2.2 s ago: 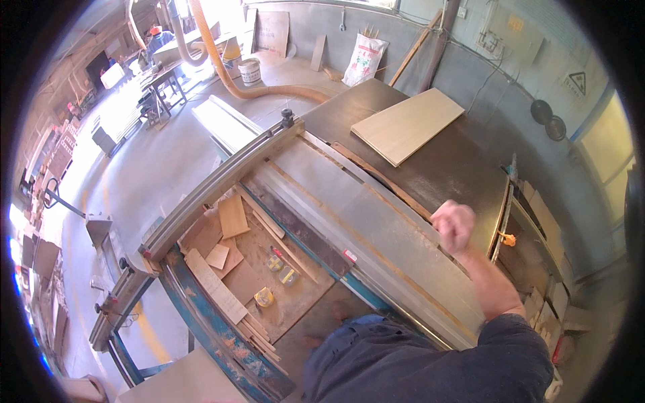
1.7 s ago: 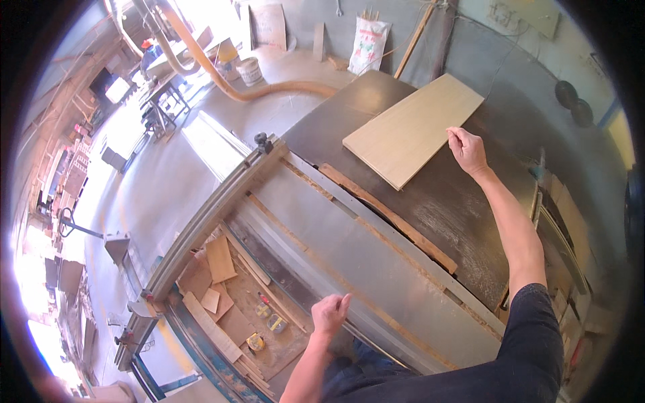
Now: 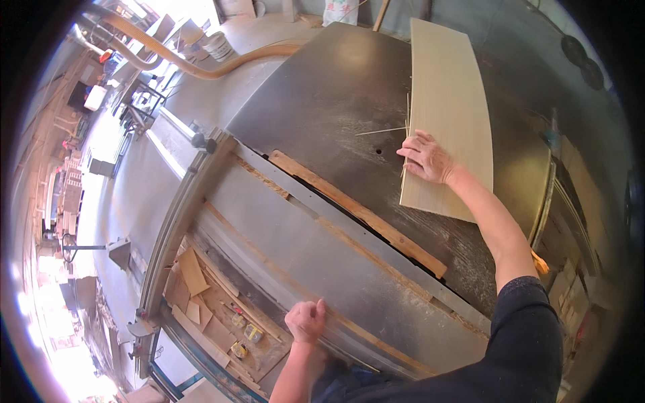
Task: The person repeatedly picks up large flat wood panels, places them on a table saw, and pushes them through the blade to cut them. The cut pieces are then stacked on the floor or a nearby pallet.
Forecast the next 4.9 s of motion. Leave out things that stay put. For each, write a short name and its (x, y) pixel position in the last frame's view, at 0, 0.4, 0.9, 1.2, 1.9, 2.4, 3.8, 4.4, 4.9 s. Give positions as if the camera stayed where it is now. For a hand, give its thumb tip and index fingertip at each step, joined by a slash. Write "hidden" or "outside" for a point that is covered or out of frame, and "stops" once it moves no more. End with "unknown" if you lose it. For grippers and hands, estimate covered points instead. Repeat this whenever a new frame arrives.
light wood panel stack: (448, 119) (458, 135) (453, 133) (451, 132) (446, 127) (437, 149) (373, 261) (348, 321) (306, 370)
left hand: (322, 301)/(315, 310) (323, 298)/(316, 305) (419, 298)/(415, 286) (433, 266)/(419, 242) (420, 235)/(395, 214) (393, 268)/(370, 249) unknown
right hand: (406, 164)/(402, 152) (436, 181)/(446, 156) (481, 212)/(502, 196) (482, 212)/(498, 197) (480, 195)/(483, 193) (479, 214)/(474, 215) (391, 326)/(394, 324) (348, 364)/(349, 362) outside

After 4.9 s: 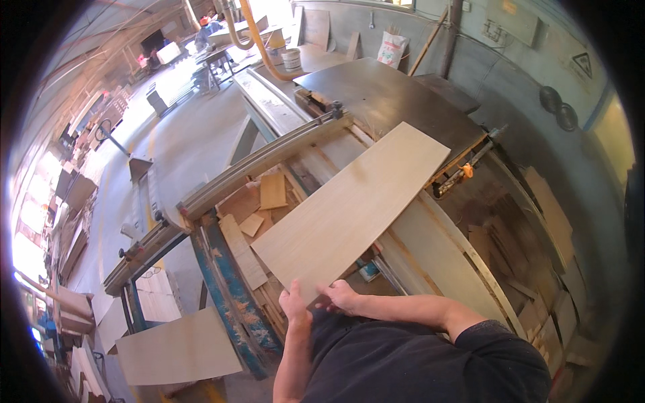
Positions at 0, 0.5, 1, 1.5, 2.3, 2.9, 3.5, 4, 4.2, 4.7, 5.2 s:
light wood panel stack: (351, 210) (304, 209) (300, 201) (299, 208) (318, 255) (316, 256) (311, 241) (304, 230) (303, 210) (293, 203) (287, 198)
thin wood sliver: hidden hidden hidden hidden (344, 160) (330, 157) hidden hidden hidden hidden hidden
left hand: (294, 280)/(298, 276) (231, 269)/(236, 269) (212, 263)/(213, 260) (217, 284)/(213, 278) (235, 339)/(235, 341) (223, 339)/(228, 340) (216, 323)/(223, 325) (208, 296)/(215, 300) (205, 286)/(213, 290) (209, 270)/(216, 276) (205, 263)/(205, 269)
right hand: (315, 286)/(315, 295) (359, 225)/(359, 206) (360, 208)/(353, 192) (356, 175)/(360, 167) (348, 152)/(349, 154) (348, 148)/(347, 149) (308, 86)/(310, 85) (383, 190)/(372, 159) (402, 195)/(397, 163) (401, 174)/(393, 147) (396, 170)/(392, 142)

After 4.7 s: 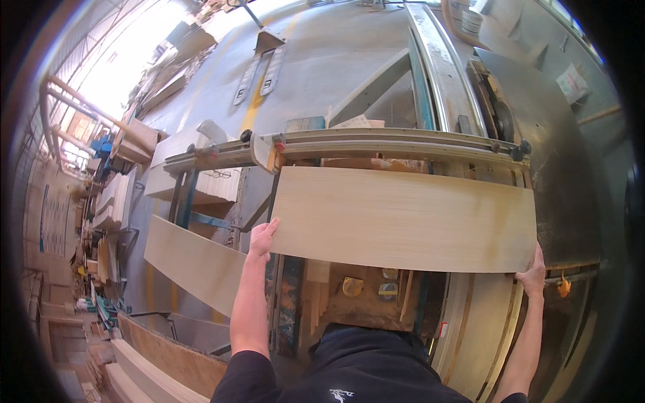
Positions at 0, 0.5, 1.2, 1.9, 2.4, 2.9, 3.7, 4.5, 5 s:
light wood panel stack: (405, 219) (404, 205) (415, 207) (432, 204) (435, 205) (429, 203) (411, 204) (420, 203) (421, 205)
left hand: (275, 219)/(280, 228) (277, 206)/(274, 210) (268, 207)/(267, 209) (354, 250)/(361, 221) (354, 247)/(368, 226) (355, 249)/(369, 226) (365, 249)/(374, 227) (264, 203)/(259, 202) (265, 200)/(261, 199)
right hand: (517, 270)/(535, 239) (517, 259)/(538, 229) (506, 259)/(528, 231) (499, 259)/(521, 232) (509, 260)/(529, 233) (517, 257)/(525, 234) (467, 259)/(473, 237) (463, 257)/(467, 238) (463, 257)/(467, 239)

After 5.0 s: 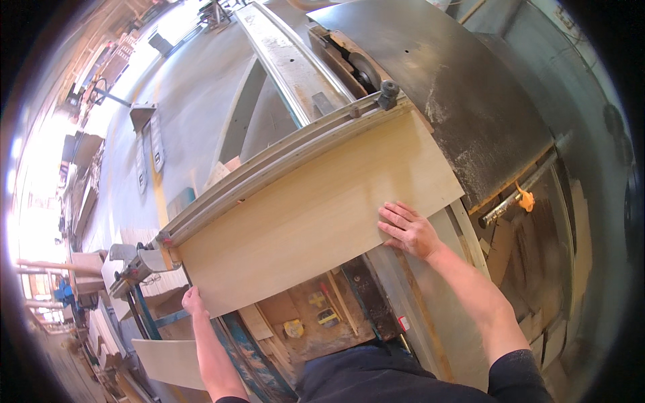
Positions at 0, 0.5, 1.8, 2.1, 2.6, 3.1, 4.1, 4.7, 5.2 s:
light wood panel stack: (321, 212) (331, 207) (334, 202) (340, 190) (340, 187) (350, 189) (340, 186) (335, 183) (335, 184)
saw sliding table with crosscut fence: (348, 278) (348, 278) (348, 278) (348, 278) (348, 278) (348, 278) (344, 265) (348, 257) (348, 255)
left hand: (194, 283)/(192, 283) (305, 281)/(302, 255) (409, 161)/(402, 142) (437, 161)/(442, 150) (441, 162)/(439, 158) (440, 157)/(439, 155) (388, 152)/(375, 125) (389, 147)/(373, 119) (390, 147)/(374, 119)
right hand: (387, 243)/(381, 224) (381, 243)/(376, 225) (433, 176)/(441, 166) (437, 175)/(442, 168) (439, 174)/(444, 165) (400, 237)/(406, 211) (381, 226)/(381, 205) (380, 219)/(379, 196) (379, 218)/(380, 195)

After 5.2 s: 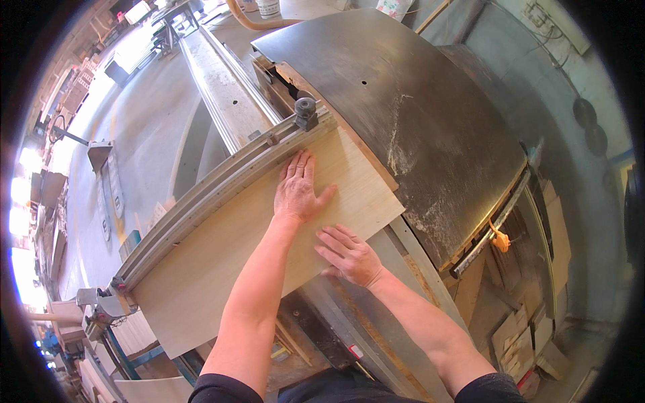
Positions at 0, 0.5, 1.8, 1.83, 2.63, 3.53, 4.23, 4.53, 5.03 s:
light wood panel stack: (268, 238) (264, 234) (239, 208) (239, 208) (229, 202) (235, 195) stops
saw sliding table with crosscut fence: (296, 308) (292, 304) (268, 264) (268, 264) (251, 244) (274, 252) (271, 247) (270, 245) (268, 242)
left hand: (331, 185)/(310, 154) (324, 183)/(303, 154) (309, 155)/(287, 130) (308, 154)/(286, 130) (299, 153)/(274, 127) (326, 172)/(300, 154) (326, 171)/(290, 138) (325, 169)/(297, 144) (326, 169)/(291, 136)
right hand: (322, 271)/(320, 245) (316, 265)/(314, 240) (295, 230)/(294, 205) (294, 229)/(293, 204) (281, 215)/(279, 190) (282, 216)/(279, 192) (282, 214)/(278, 187) stops

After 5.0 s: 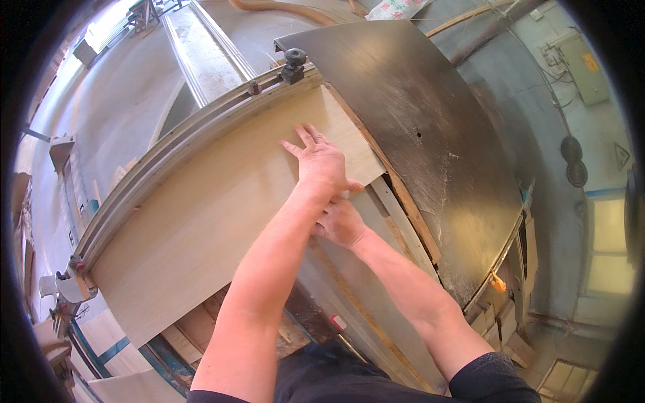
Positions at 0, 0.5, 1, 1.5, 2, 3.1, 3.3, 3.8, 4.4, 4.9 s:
light wood panel stack: (236, 208) (230, 206) (214, 209) (204, 216) (193, 221) outside outside outside outside (142, 394)
saw sliding table with crosscut fence: (300, 290) (299, 287) (242, 296) (179, 271) stops
left hand: (357, 192)/(315, 135) (356, 187)/(314, 134) (350, 180)/(313, 134) (194, 290)/(203, 287) (175, 274)/(180, 267) outside outside outside outside outside
right hand: (302, 236)/(298, 203) (304, 227)/(299, 199) (309, 215)/(305, 194) (304, 219)/(303, 189) (312, 199)/(302, 181) (314, 361)/(292, 364) (296, 383)/(273, 386) outside outside outside

